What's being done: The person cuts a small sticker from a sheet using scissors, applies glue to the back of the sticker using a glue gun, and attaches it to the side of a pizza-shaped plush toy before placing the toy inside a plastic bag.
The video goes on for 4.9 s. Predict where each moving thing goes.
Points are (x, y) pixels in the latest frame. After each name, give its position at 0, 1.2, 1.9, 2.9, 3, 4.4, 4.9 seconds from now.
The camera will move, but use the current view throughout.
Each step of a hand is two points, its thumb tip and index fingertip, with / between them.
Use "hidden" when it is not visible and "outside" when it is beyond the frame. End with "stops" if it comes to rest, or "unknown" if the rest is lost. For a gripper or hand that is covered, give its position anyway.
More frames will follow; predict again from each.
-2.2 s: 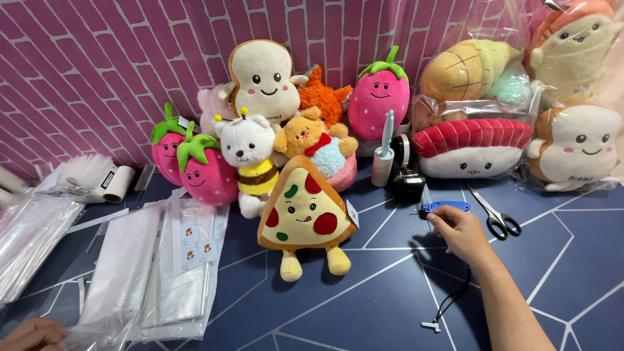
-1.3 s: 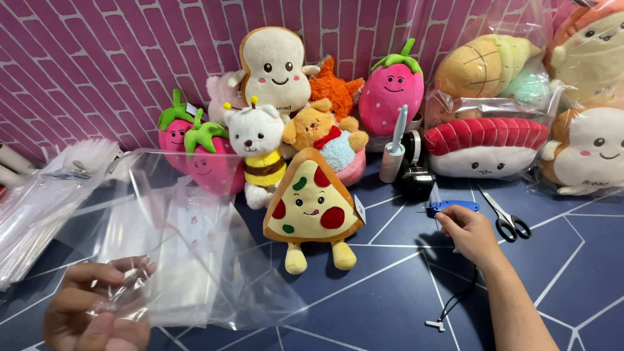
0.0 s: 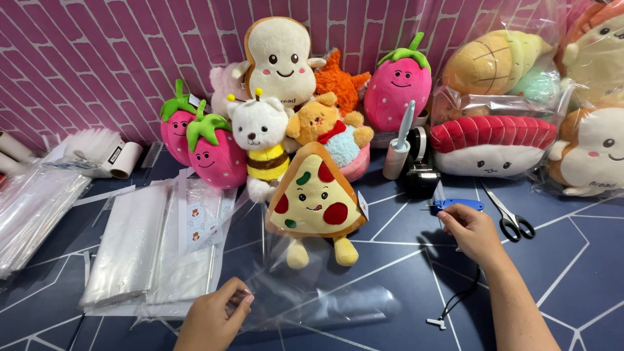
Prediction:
clear plastic bag: (317, 288) hidden (408, 268) (354, 276) (354, 278) (329, 294) (329, 295)
right hand: (441, 214)/(439, 222) (436, 214)/(436, 224) (436, 214)/(435, 219) (428, 218)/(429, 228) (428, 219)/(429, 228) (366, 237)/(366, 247) (371, 232)/(366, 233)

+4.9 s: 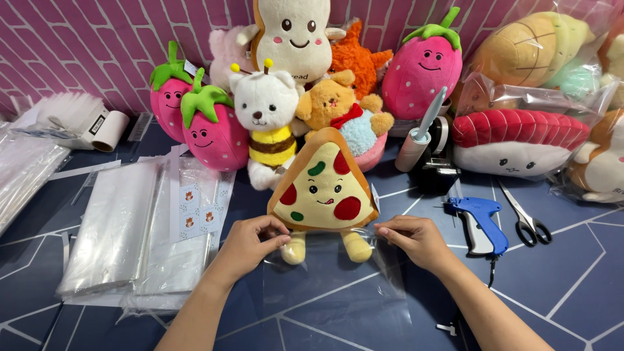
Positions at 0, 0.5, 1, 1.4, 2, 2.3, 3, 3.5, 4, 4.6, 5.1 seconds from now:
clear plastic bag: (333, 292) (337, 296) (347, 302) (340, 307) (339, 298) (339, 298) (336, 302) (337, 303) (331, 302) (340, 297) (346, 293)
pizza slice plush toy: (324, 190) (324, 190) (324, 190) (324, 190) (324, 190) (329, 186) (340, 184) (330, 196) (330, 195) (330, 192) (334, 170)
left hand: (290, 240)/(290, 232) (286, 250)/(276, 261) (290, 262)/(287, 268) (283, 255)/(276, 260) (272, 238)/(276, 239) (277, 236)/(279, 237) (282, 248)/(280, 249) (273, 259)/(275, 257) (271, 233)/(273, 237) (291, 230)/(296, 233) (288, 225)/(291, 231)
right hand: (380, 227)/(375, 228) (379, 232)/(379, 243) (396, 240)/(394, 247) (372, 236)/(378, 248) (375, 226)/(374, 233) (380, 225)/(378, 233) (381, 231)/(379, 240) (373, 234)/(372, 242) (373, 229)/(371, 237) (381, 223)/(378, 233) (391, 217)/(387, 225)

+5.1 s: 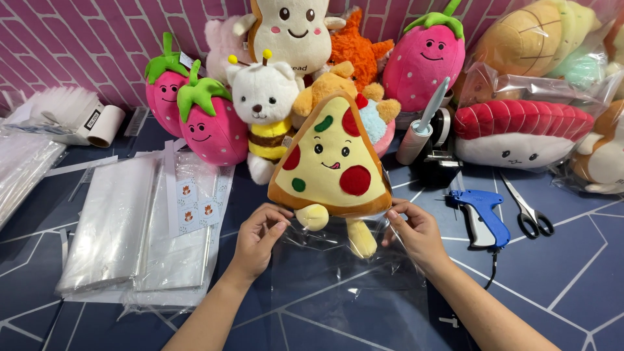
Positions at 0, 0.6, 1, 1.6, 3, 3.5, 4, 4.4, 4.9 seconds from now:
clear plastic bag: (343, 288) (345, 285) (345, 288) (340, 297) (333, 290) (328, 287) (333, 288) (344, 289) (337, 285)
pizza slice plush toy: (331, 164) (327, 187) (328, 188) (328, 188) (324, 187) (329, 170) (329, 176) (335, 192) (329, 200)
left hand: (284, 221)/(287, 226) (284, 223)/(287, 224) (279, 240)/(276, 246) (286, 249)/(287, 254) (284, 227)/(285, 226) (275, 221)/(278, 221) (271, 223)/(273, 224) (277, 232)/(278, 234) (272, 227)/(272, 231)
right hand: (388, 211)/(384, 218) (386, 213)/(381, 221) (380, 220)/(381, 228) (385, 231)/(390, 240) (376, 226)/(373, 225) (390, 219)/(388, 219) (389, 219)/(386, 217) (399, 222)/(397, 222) (398, 222)/(395, 222)

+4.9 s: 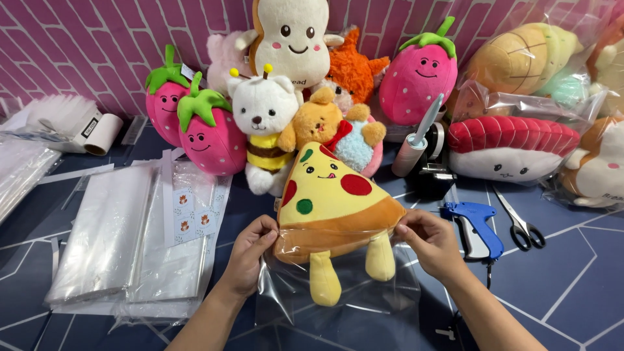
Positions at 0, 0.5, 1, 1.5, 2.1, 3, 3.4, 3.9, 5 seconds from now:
clear plastic bag: (339, 291) (330, 290) (328, 280) (322, 284) (323, 296) (324, 279) (325, 268) (326, 260) (340, 278)
pizza slice plush toy: (331, 207) (324, 208) (318, 212) (320, 208) (332, 208) (330, 195) (331, 191) (326, 197) (334, 218)
left hand: (275, 232)/(275, 237) (262, 223)/(261, 222) (256, 221)/(258, 222) (249, 214)/(254, 215) (258, 206)/(261, 209) (260, 212)/(263, 210) (263, 225)/(267, 224) (252, 203)/(279, 186) (260, 217)/(263, 231)
right hand: (398, 228)/(395, 229) (394, 218)/(391, 220) (384, 208)/(382, 211) (399, 235)/(402, 215) (415, 238)/(419, 248) (402, 214)/(407, 214) (396, 210)/(401, 212) (392, 216)/(381, 214) (397, 201)/(402, 211)

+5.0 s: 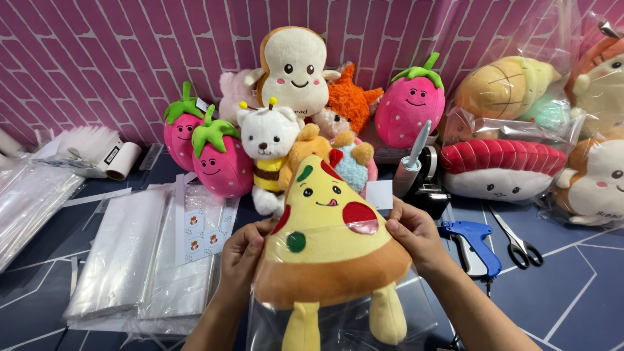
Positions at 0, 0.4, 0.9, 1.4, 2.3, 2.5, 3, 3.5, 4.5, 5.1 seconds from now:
clear plastic bag: (336, 297) (325, 295) (327, 303) (333, 296) (346, 274) (335, 245) (348, 233) (350, 211) (334, 210) (372, 190)
pizza slice plush toy: (330, 239) (316, 268) (319, 311) (326, 301) (338, 265) (330, 240) (340, 241) (342, 225) (331, 233) (359, 218)
left hand: (260, 238)/(263, 252) (257, 232)/(259, 246) (240, 225)/(245, 239) (249, 216)/(254, 237) (300, 267)/(304, 239) (290, 241)/(297, 230) (323, 242)/(305, 172) (286, 194)/(296, 220) (286, 203)/(277, 205) (325, 213)/(327, 188)
right hand: (389, 222)/(395, 232) (377, 227)/(368, 226) (405, 240)/(412, 251) (402, 238)/(408, 248) (419, 218)/(414, 211) (430, 215)/(413, 164) (401, 203)/(395, 208) (458, 200)/(417, 168) (394, 238)/(372, 194) (435, 184)/(429, 173)

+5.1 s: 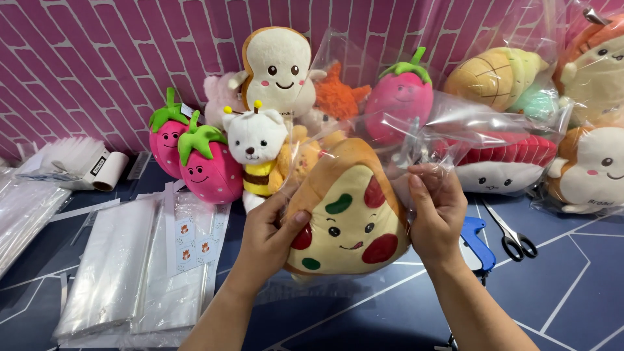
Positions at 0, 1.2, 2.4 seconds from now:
clear plastic bag: (356, 185) (308, 154) (340, 175)
pizza slice plush toy: (344, 214) (310, 190) (325, 215)
left hand: (309, 212)/(311, 186) (243, 188)/(261, 189) (277, 187)/(284, 170)
right hand: (419, 176)/(413, 166) (365, 234)/(356, 220) (362, 215)/(370, 177)

